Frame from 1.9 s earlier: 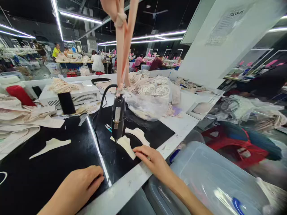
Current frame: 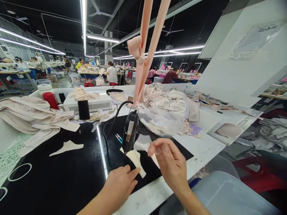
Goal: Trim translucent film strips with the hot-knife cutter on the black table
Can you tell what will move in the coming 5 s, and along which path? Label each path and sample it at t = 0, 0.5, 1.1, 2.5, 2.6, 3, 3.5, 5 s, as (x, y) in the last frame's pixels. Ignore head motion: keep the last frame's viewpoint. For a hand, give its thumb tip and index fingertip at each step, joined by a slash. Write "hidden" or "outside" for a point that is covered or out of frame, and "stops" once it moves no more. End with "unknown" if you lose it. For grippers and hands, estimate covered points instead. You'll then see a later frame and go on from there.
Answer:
translucent film strip: (143, 143) (110, 188) (98, 185) (88, 181) stops
left hand: (132, 180)/(139, 169) (114, 175)/(117, 184) (103, 175)/(102, 180) (87, 168)/(87, 165) (84, 167)/(84, 163) stops
right hand: (163, 144)/(153, 145) (120, 179)/(116, 184) (109, 178)/(108, 172) (105, 187)/(104, 181) (114, 179)/(113, 178) (143, 150)/(140, 147) (142, 147)/(142, 149) (142, 144)/(144, 147)

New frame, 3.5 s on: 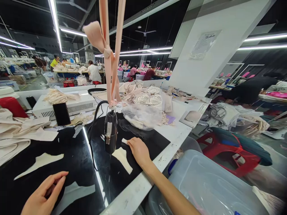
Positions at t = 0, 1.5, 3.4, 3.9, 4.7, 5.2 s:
translucent film strip: hidden hidden (134, 146) (134, 146) (134, 140) (65, 214)
right hand: (128, 143)/(128, 145) (128, 141)/(130, 143) (139, 149)/(141, 152) (139, 146)/(141, 149) (139, 136)/(136, 143) (65, 202)/(70, 209)

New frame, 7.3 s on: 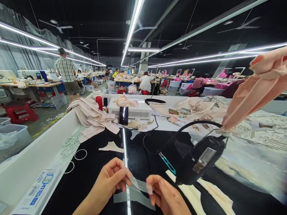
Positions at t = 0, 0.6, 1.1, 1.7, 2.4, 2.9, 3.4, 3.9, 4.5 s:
translucent film strip: (140, 185) (140, 188) (135, 193) (138, 190) (134, 191) (133, 193) (131, 194) stops
left hand: (129, 168)/(125, 173) (138, 194)/(134, 194) (127, 168)/(127, 174) (134, 184)/(130, 189) (132, 183)/(131, 187) (128, 187)/(124, 195) (125, 188)/(124, 196) (125, 185)/(124, 190) (126, 185)/(124, 189)

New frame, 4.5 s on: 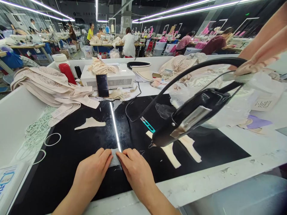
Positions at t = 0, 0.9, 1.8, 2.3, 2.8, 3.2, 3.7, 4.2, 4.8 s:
black hot-knife cutter: (191, 117) (191, 117) (191, 117) (191, 117) (191, 117) (170, 118) (142, 122) stops
translucent film strip: (114, 159) (117, 157) (114, 158) (114, 157) (118, 160) (119, 162) (120, 161) (122, 160) (124, 160)
translucent film strip: (114, 157) (117, 155) (117, 154) (118, 153) (124, 155) (126, 156) (125, 159) stops
left hand: (109, 154)/(109, 155) (111, 162)/(119, 158) (109, 160)/(118, 155) (112, 160)/(120, 153) (116, 156)/(121, 153) (120, 157)/(122, 155) (111, 164)/(122, 157) (108, 168)/(121, 158) (107, 167)/(121, 158)
right hand: (122, 156)/(116, 154) (121, 157)/(116, 152) (124, 155)/(117, 150) (125, 155)/(117, 148) (176, 133)/(224, 112) (156, 124)/(158, 106) (131, 133)/(137, 116) (128, 130)/(135, 117) (124, 125)/(134, 118)

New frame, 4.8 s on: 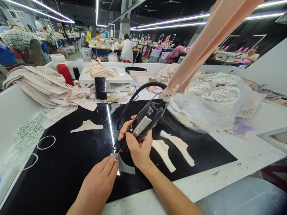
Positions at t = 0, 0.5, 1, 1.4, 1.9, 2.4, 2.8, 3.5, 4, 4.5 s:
black hot-knife cutter: (142, 125) (137, 126) (132, 126) (168, 138) (177, 146) (181, 151) (176, 156) (113, 148) (111, 142) (110, 139)
translucent film strip: (122, 164) (122, 164) (122, 165) (119, 162) (121, 164) (121, 164) (121, 166) (106, 168) (106, 166) (103, 166)
translucent film strip: (122, 164) (122, 164) (122, 165) (119, 162) (121, 164) (121, 164) (121, 166) (106, 168) (106, 166) (103, 166)
left hand: (103, 172)/(117, 162) (108, 170)/(118, 161) (107, 170)/(118, 161) (117, 172)/(121, 163) (117, 173)/(121, 163) (117, 173)/(120, 163) (111, 164)/(118, 157) (97, 170)/(100, 165) (95, 167)/(99, 161) (91, 164)/(97, 162)
right hand: (124, 129)/(133, 122) (120, 131)/(129, 122) (116, 130)/(124, 122) (147, 143)/(152, 127) (153, 150)/(159, 134) (156, 155)/(159, 137) (142, 162)/(154, 137) (100, 154)/(113, 132) (95, 150)/(109, 133) (95, 146)/(106, 131)

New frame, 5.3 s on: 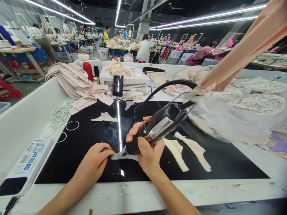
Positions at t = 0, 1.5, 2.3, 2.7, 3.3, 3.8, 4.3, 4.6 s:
black hot-knife cutter: (156, 128) (157, 126) (155, 135) (149, 138) (176, 131) (173, 129) (166, 132) (166, 133)
translucent film strip: (122, 156) (127, 157) (122, 161) (119, 165) (123, 142) (123, 155) (123, 158) (123, 159)
translucent film strip: (122, 156) (127, 157) (122, 161) (119, 165) (123, 142) (123, 155) (123, 158) (123, 159)
left hand: (105, 154)/(115, 155) (117, 174)/(126, 151) (117, 175)/(127, 150) (119, 173)/(129, 149) (107, 136)/(113, 137) (119, 151)/(124, 148) (122, 176)/(130, 152) (121, 176)/(130, 152)
right hand: (136, 135)/(144, 121) (138, 134)/(145, 120) (136, 140)/(141, 127) (130, 146)/(135, 130) (155, 137)/(161, 122) (153, 136)/(156, 124) (147, 137)/(154, 129) (145, 137)/(153, 128)

